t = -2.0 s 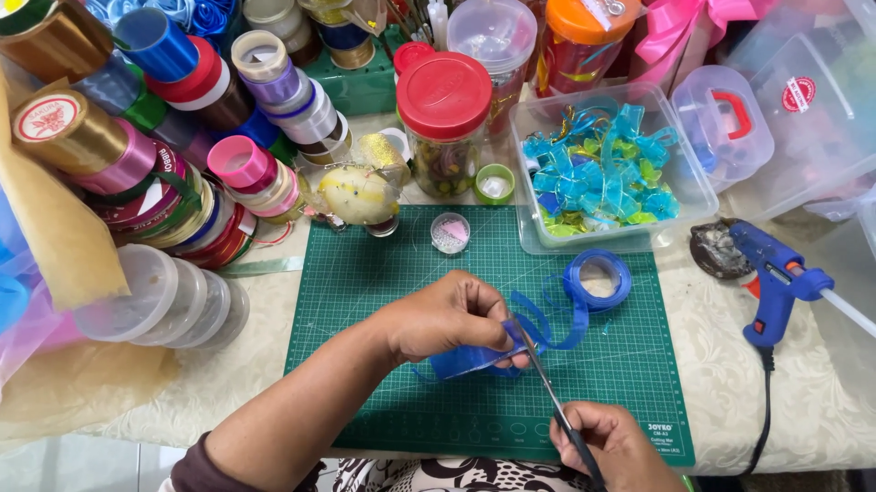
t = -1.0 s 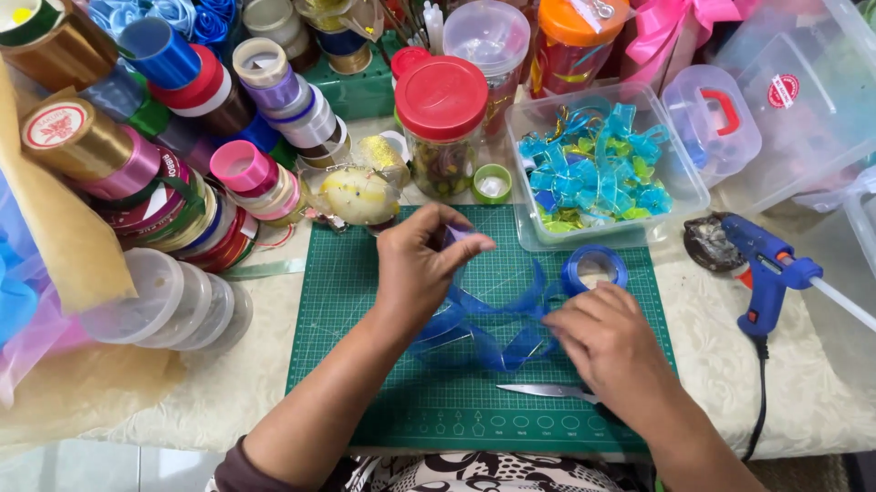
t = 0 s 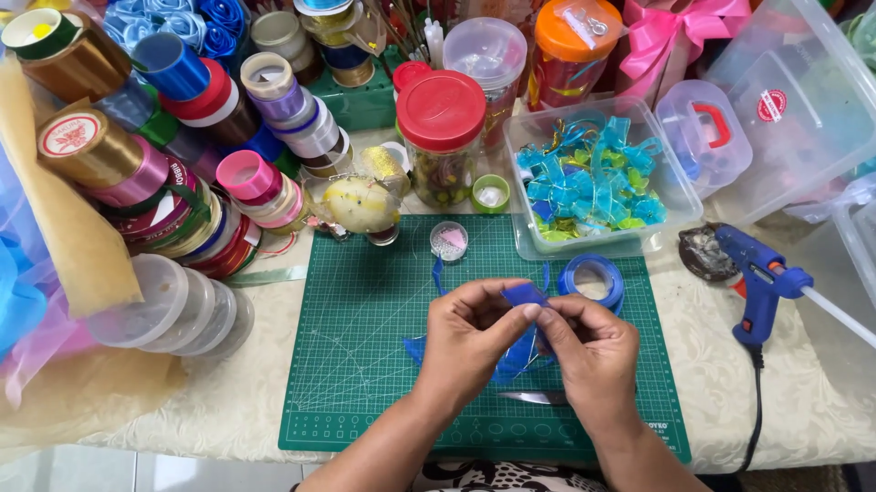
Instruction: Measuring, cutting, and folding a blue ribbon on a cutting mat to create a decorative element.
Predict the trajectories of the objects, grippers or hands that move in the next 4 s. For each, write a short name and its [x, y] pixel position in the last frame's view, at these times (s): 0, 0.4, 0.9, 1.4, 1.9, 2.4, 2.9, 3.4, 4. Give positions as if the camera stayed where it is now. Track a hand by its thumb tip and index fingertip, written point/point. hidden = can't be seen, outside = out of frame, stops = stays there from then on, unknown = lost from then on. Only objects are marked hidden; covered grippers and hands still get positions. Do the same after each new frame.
cut strip of blue ribbon: [523, 301] [522, 301] [544, 278] [526, 234] [464, 248] [458, 273] [445, 285] [441, 288] [437, 294]
left hand: [532, 307]/[528, 287] [522, 298]/[526, 291] [540, 265]/[545, 257] [499, 194]/[505, 192] [383, 198]/[392, 202] [352, 241]/[360, 248] [334, 262]/[344, 265] [330, 266]/[338, 269] [324, 272]/[333, 272]
right hand: [537, 312]/[533, 313] [537, 314]/[533, 311] [538, 314]/[540, 291] [556, 283]/[534, 286] [561, 305]/[553, 309] [556, 301]/[569, 278] [556, 310]/[559, 299] [552, 312]/[554, 315] [556, 319]/[550, 325]

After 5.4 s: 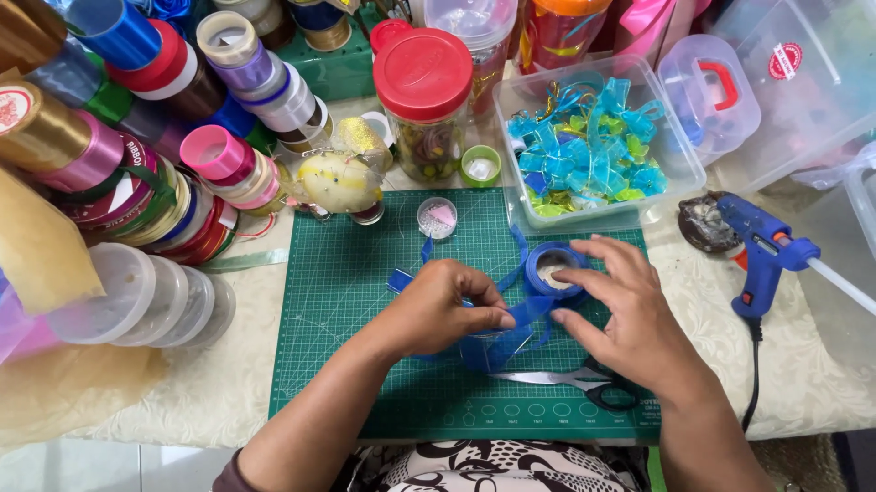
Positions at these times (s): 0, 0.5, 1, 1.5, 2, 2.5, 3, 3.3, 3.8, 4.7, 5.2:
black-handled scissors: [575, 379] [575, 379] [575, 379] [609, 396] [566, 397] [538, 386] [536, 380] [537, 380] [542, 384] [617, 377] [617, 377]
roll of sheer blue ribbon: [554, 269] [601, 255] [594, 268] stops
cut strip of blue ribbon: [458, 303] [429, 355] [425, 328] [452, 323] [460, 323] [461, 322] [468, 326] [469, 325] [469, 327] [421, 237] [429, 267]
cut strip of blue ribbon: hidden hidden hidden hidden hidden hidden hidden hidden hidden [391, 323] [381, 281]
left hand: [507, 322]/[506, 322] [389, 378]/[387, 371] [423, 326]/[416, 330] [457, 322]/[446, 325] [463, 315]/[452, 320] [470, 306]/[460, 313] [477, 316]/[460, 325] [477, 315]/[460, 324] [480, 314]/[461, 322] [412, 240]/[420, 208] [402, 237]/[409, 213]
right hand: [562, 314]/[554, 283] [625, 290]/[610, 264] [614, 402]/[602, 358] [657, 422]/[654, 397] [582, 438]/[585, 428] [557, 427]/[546, 423] [550, 417]/[547, 419] [546, 419]/[550, 421] [541, 412]/[554, 412] [547, 299]/[517, 270] [474, 246]/[463, 240]

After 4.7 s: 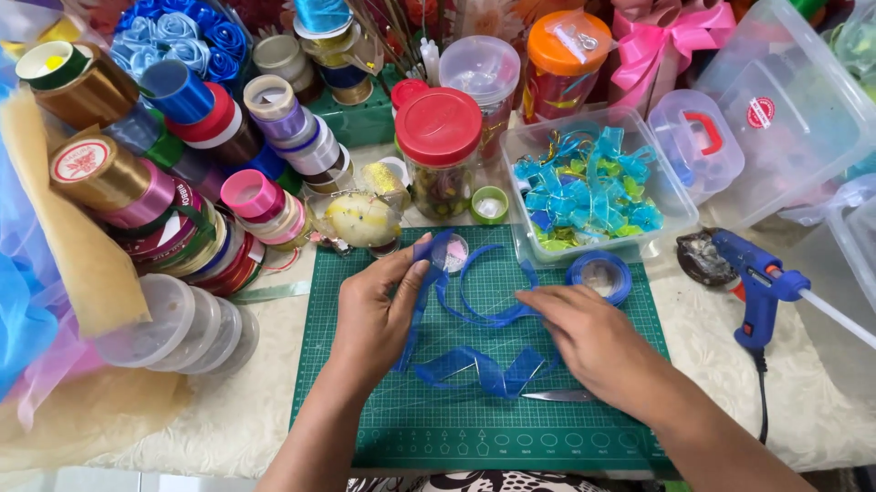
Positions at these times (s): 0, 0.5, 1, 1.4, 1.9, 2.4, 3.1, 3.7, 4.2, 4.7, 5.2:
cut strip of blue ribbon: [433, 267] [440, 294] [524, 307] [515, 308] [507, 295] [522, 304] [527, 318] [512, 287] [449, 264] [434, 274] [424, 284]
cut strip of blue ribbon: [409, 335] [401, 298] stops
left hand: [424, 269]/[432, 241] [415, 267]/[421, 245] [507, 301]/[540, 300] [471, 295]/[537, 282] [510, 299]/[536, 282] [524, 309]/[554, 292] [527, 317]/[528, 302] [499, 256]/[504, 243] [393, 207]/[398, 194] [360, 226]/[363, 216] [340, 242]/[340, 230]
right hand: [549, 326]/[520, 299] [480, 277]/[470, 272] [534, 367]/[526, 342] [527, 365]/[522, 326] [525, 372]/[522, 329] [538, 352]/[549, 311] [528, 343]/[526, 334] [520, 331]/[515, 320] [522, 337]/[514, 327] [517, 341]/[520, 338] [521, 341]/[521, 336]

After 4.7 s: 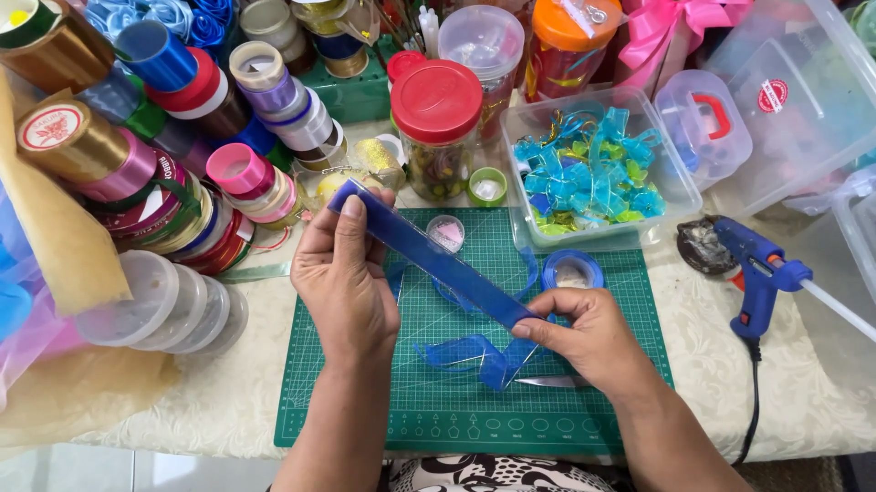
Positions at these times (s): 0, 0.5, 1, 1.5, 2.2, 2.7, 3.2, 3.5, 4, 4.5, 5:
black-handled scissors: [578, 381] [578, 381] [578, 381] [578, 381] [578, 381] [578, 381] [578, 381] [578, 381] [607, 384] [678, 392] [578, 401]
cut strip of blue ribbon: [431, 257] [420, 267] [413, 271] [419, 281] [425, 283] [459, 312] [454, 310] [456, 311] [455, 312] [487, 305] [498, 321]
left hand: [354, 205]/[357, 194] [332, 222]/[333, 209] [317, 228]/[318, 217] [311, 247]/[305, 234] [319, 250]/[311, 239] [365, 272]/[318, 240] [544, 353]/[536, 340] [534, 338]/[525, 341] [508, 319]/[499, 321] [499, 300]/[487, 311] [518, 308]/[511, 317]
right hand: [514, 327]/[518, 324] [519, 327]/[519, 322] [523, 329]/[522, 321] [533, 322]/[533, 319] [541, 322]/[538, 323] [541, 336]/[535, 333] [539, 349]/[534, 351] [571, 349]/[577, 318] [643, 417]/[645, 391] [711, 440]/[723, 427] [586, 443]/[587, 442]

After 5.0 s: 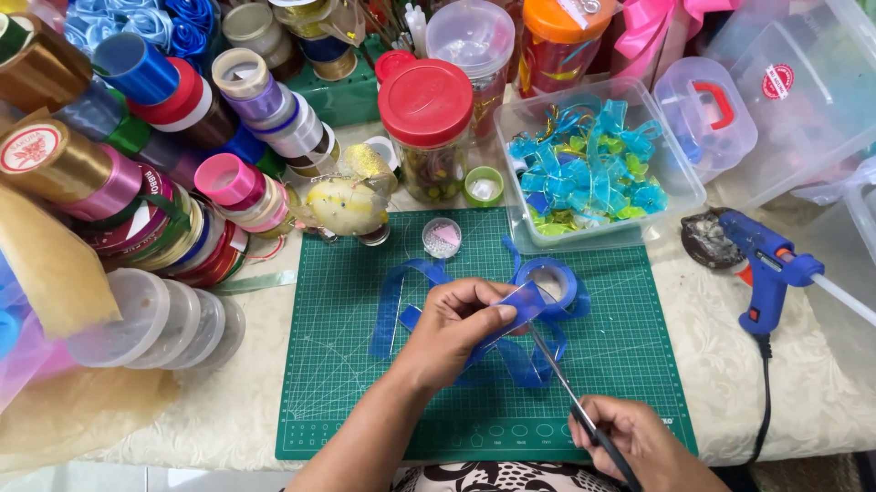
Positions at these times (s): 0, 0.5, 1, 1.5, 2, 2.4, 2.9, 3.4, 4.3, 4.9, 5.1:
black-handled scissors: [576, 406] [566, 395] [565, 398] [645, 355] [646, 345] stops
cut strip of blue ribbon: [493, 325] [491, 331] [492, 332] [478, 283] [443, 297] [381, 288] [511, 298] [511, 286] [508, 294] [520, 323] [520, 324]
cut strip of blue ribbon: hidden hidden hidden [457, 320] [451, 326] [457, 418] stops
left hand: [513, 312]/[505, 320] [511, 318]/[501, 327] [510, 319]/[497, 328] [476, 291]/[477, 293] [435, 291]/[445, 265] [374, 296]/[390, 268] [493, 282]/[506, 266] [495, 295]/[517, 276] [509, 299]/[508, 283] [517, 319]/[490, 260] [516, 321]/[490, 262]
right hand: [588, 445]/[589, 444] [571, 426]/[566, 432] [561, 426]/[584, 437] [644, 399]/[657, 411] [594, 325]/[599, 302] [494, 276]/[496, 255] [533, 331]/[546, 315] [519, 313]/[531, 308] [516, 322]/[514, 313] [536, 334]/[532, 337] [535, 336]/[532, 337]

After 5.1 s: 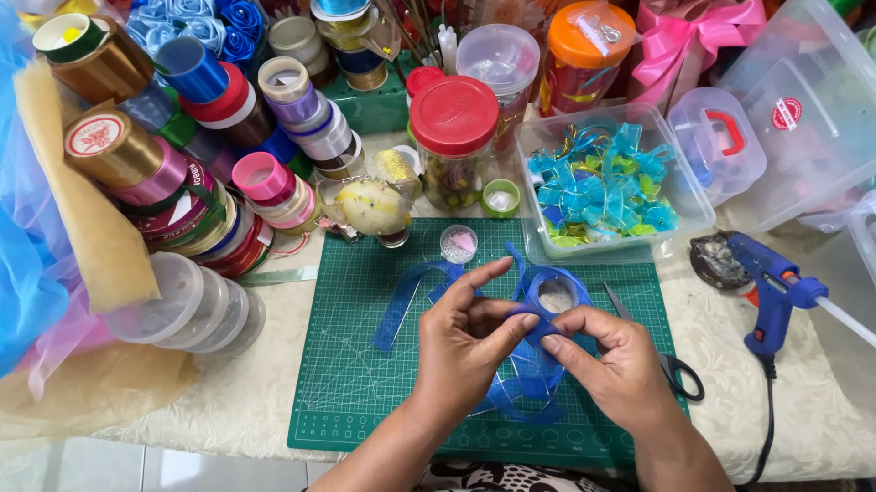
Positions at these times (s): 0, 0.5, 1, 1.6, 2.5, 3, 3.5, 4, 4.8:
cut strip of blue ribbon: [535, 325] [533, 325] [534, 318] [489, 277] [436, 288] [456, 253] [450, 258] [438, 296] [438, 305]
left hand: [533, 320]/[510, 264] [531, 318]/[511, 265] [526, 300]/[505, 245] [451, 245]/[415, 190] [355, 255]/[294, 193] [375, 198]/[341, 158] [350, 208]/[314, 176] [317, 262]/[290, 237] [312, 275]/[287, 250]
right hand: [548, 339]/[545, 340] [544, 339]/[546, 347] [541, 327]/[532, 329] [531, 302]/[517, 305] [517, 323]/[514, 297] [537, 306]/[539, 304] [544, 310]/[544, 303] [554, 329]/[556, 327] [559, 337]/[563, 330]

